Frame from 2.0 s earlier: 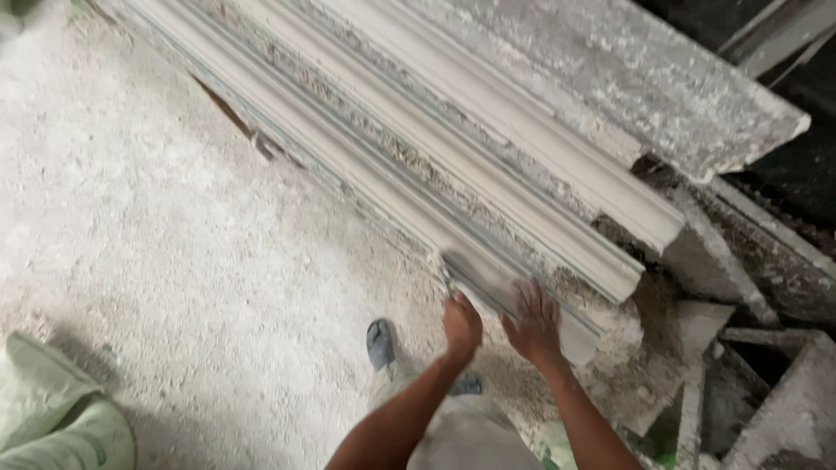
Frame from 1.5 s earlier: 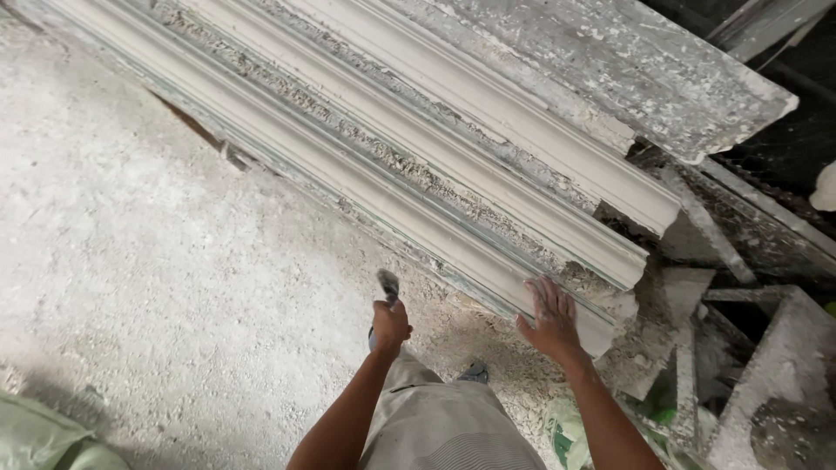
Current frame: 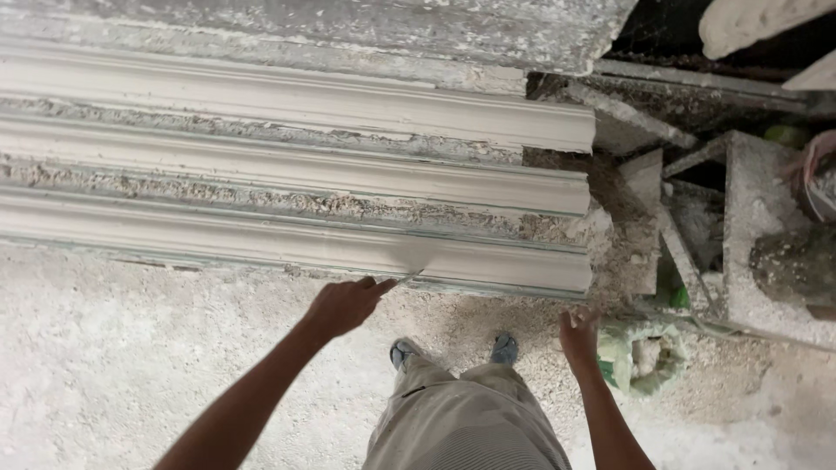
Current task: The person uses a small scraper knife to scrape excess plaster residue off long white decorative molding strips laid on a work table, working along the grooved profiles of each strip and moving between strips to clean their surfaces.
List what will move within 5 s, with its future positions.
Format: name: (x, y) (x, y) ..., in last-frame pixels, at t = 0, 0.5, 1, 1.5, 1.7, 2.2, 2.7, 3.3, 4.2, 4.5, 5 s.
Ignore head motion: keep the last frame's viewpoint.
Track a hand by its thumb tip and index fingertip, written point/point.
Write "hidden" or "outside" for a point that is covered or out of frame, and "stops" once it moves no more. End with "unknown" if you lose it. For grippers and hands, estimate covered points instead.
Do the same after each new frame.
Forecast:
small scraper knife with purple handle: (398, 279) (386, 270) (402, 279) (417, 279) (411, 283) (457, 289) (413, 283) (393, 293) (559, 311) (499, 302) (577, 307)
left hand: (377, 297)/(390, 279) (372, 279)/(388, 270) (370, 280)/(391, 276) (382, 281)/(403, 275) (386, 291)/(413, 277) (434, 291)/(450, 282) (397, 287)/(409, 280) (356, 296)/(387, 286) (534, 320)/(534, 315) (475, 307)/(482, 300) (559, 314)/(563, 308)
right hand: (562, 308)/(596, 296) (522, 310)/(518, 301) (518, 311)/(522, 305) (513, 317)/(525, 309) (517, 316)/(523, 308) (528, 315)/(525, 310) (532, 317)/(521, 307) (538, 319)/(528, 311) (544, 325)/(527, 306) (541, 322)/(518, 306) (540, 320)/(527, 311)

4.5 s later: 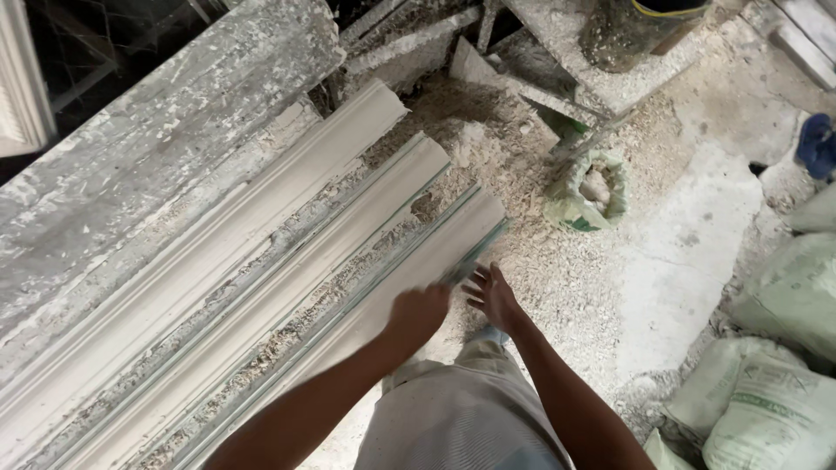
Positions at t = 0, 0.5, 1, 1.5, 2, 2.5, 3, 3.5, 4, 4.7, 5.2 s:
small scraper knife with purple handle: (451, 281) (503, 225) (364, 347) (491, 221) (375, 355) (509, 223) (410, 339) (344, 443) outside outside outside
left hand: (438, 302)/(439, 292) (497, 243)/(496, 235) (357, 362)/(355, 352) (493, 228)/(482, 238) (346, 385)/(365, 353) (506, 240)/(505, 233) (408, 363)/(406, 337) (362, 451)/(343, 444) outside outside outside
right hand: (493, 258)/(470, 260) (492, 258)/(479, 256) (491, 257)/(471, 259) (492, 257)/(474, 259) (517, 283)/(502, 280) (491, 277)/(476, 277) (493, 305)/(491, 308) (384, 369)/(395, 373) outside/(364, 461) outside outside

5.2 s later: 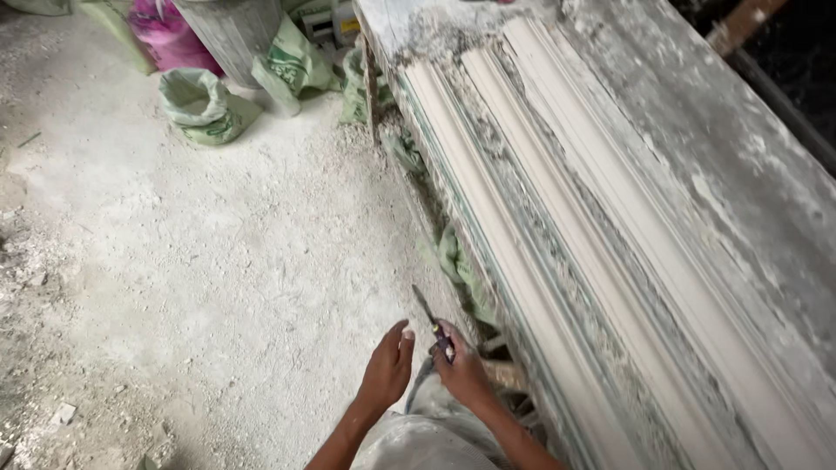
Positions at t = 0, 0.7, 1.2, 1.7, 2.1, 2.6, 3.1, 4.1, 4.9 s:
small scraper knife with purple handle: (435, 326) (433, 186) (426, 165) (425, 169) (435, 189) (408, 128) (406, 105) (451, 190) (441, 169)
left hand: (408, 332)/(405, 321) (411, 176)/(427, 158) (414, 162)/(417, 161) (412, 166)/(415, 159) (423, 169)/(431, 158) (393, 129)/(400, 133) (394, 84)/(410, 103) (438, 168)/(453, 188) (434, 146)/(445, 167)
right hand: (435, 350)/(440, 325) (431, 203)/(443, 191) (422, 173)/(431, 163) (420, 175)/(430, 167) (431, 194)/(444, 191) (398, 205)/(420, 194) (460, 286)/(486, 323) (469, 259)/(493, 311) (467, 283)/(499, 320)

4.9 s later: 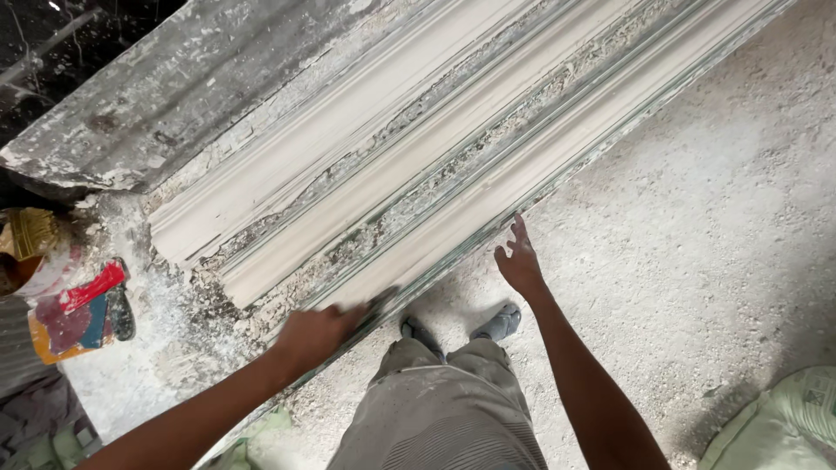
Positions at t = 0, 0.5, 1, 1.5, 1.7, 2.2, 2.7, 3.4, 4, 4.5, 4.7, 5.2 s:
small scraper knife with purple handle: (368, 307) (487, 207) (469, 238) (492, 215) (500, 208) (504, 211) (517, 198) (513, 201) (560, 158) (675, 65) (604, 118) (764, 8)
left hand: (343, 325)/(364, 302) (477, 218)/(472, 218) (462, 248)/(459, 232) (477, 228)/(477, 229) (480, 224)/(482, 220) (481, 224)/(491, 215) (495, 215)/(505, 201) (496, 215)/(502, 198) (544, 178)/(549, 160) (668, 75)/(664, 76) (600, 129)/(594, 118) (759, 13)/(746, 25)
right hand: (492, 243)/(519, 202) (497, 240)/(519, 206) (536, 201)/(562, 168) (549, 188)/(574, 157) (564, 187)/(583, 151) (569, 182)/(592, 156) (572, 168)/(600, 145) (579, 168)/(611, 139) (624, 191)/(635, 176) (673, 166)/(671, 162) (668, 171)/(668, 194) (704, 107)/(705, 99)

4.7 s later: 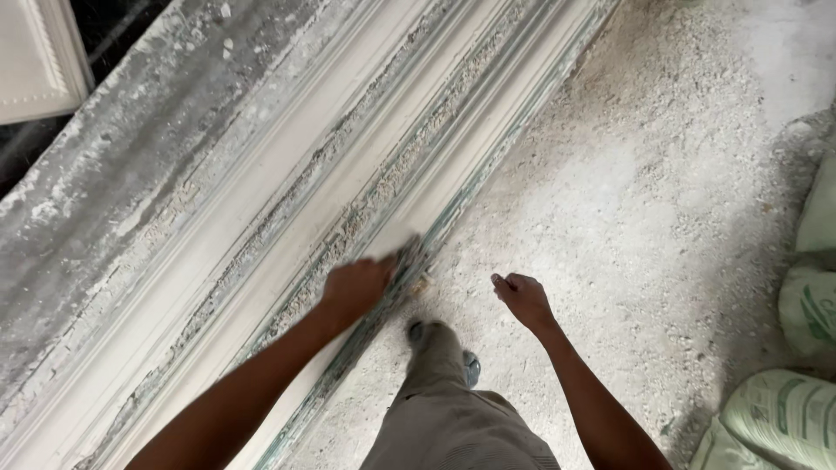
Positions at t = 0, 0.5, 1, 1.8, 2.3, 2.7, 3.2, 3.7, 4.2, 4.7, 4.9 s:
small scraper knife with purple handle: (398, 256) (509, 122) (433, 225) (464, 168) (516, 96) (555, 62) (571, 46) (547, 92) (545, 97) (572, 61) (580, 53)
left hand: (394, 271)/(393, 255) (504, 129)/(502, 137) (422, 246)/(422, 230) (465, 177)/(459, 168) (513, 110)/(511, 102) (541, 80)/(541, 77) (554, 61)/(555, 57) (526, 126)/(531, 102) (539, 110)/(542, 94) (569, 84)/(569, 63) (585, 65)/(587, 55)
right hand: (490, 275)/(501, 293) (500, 210)/(503, 198) (524, 139)/(542, 110) (558, 81)/(560, 57) (570, 69)/(564, 50) (576, 60)/(575, 46) (598, 74)/(589, 73) (596, 75)/(587, 81) (595, 62)/(591, 72) (635, 52)/(634, 66) (647, 48)/(639, 60)

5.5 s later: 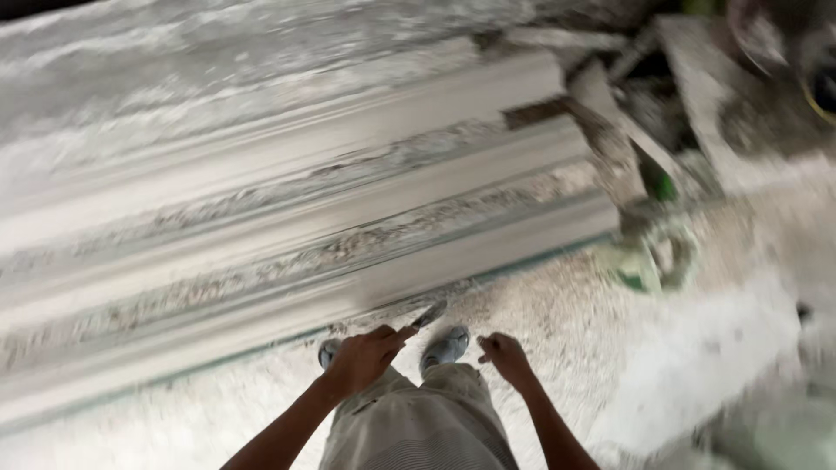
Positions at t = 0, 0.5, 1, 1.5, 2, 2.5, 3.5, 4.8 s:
small scraper knife with purple handle: (415, 325) (254, 445) outside outside outside outside outside outside
left hand: (396, 348)/(410, 330) (272, 460)/(253, 451) outside outside outside outside outside outside
right hand: (475, 336)/(480, 348) (357, 399)/(359, 397) outside outside outside outside outside outside

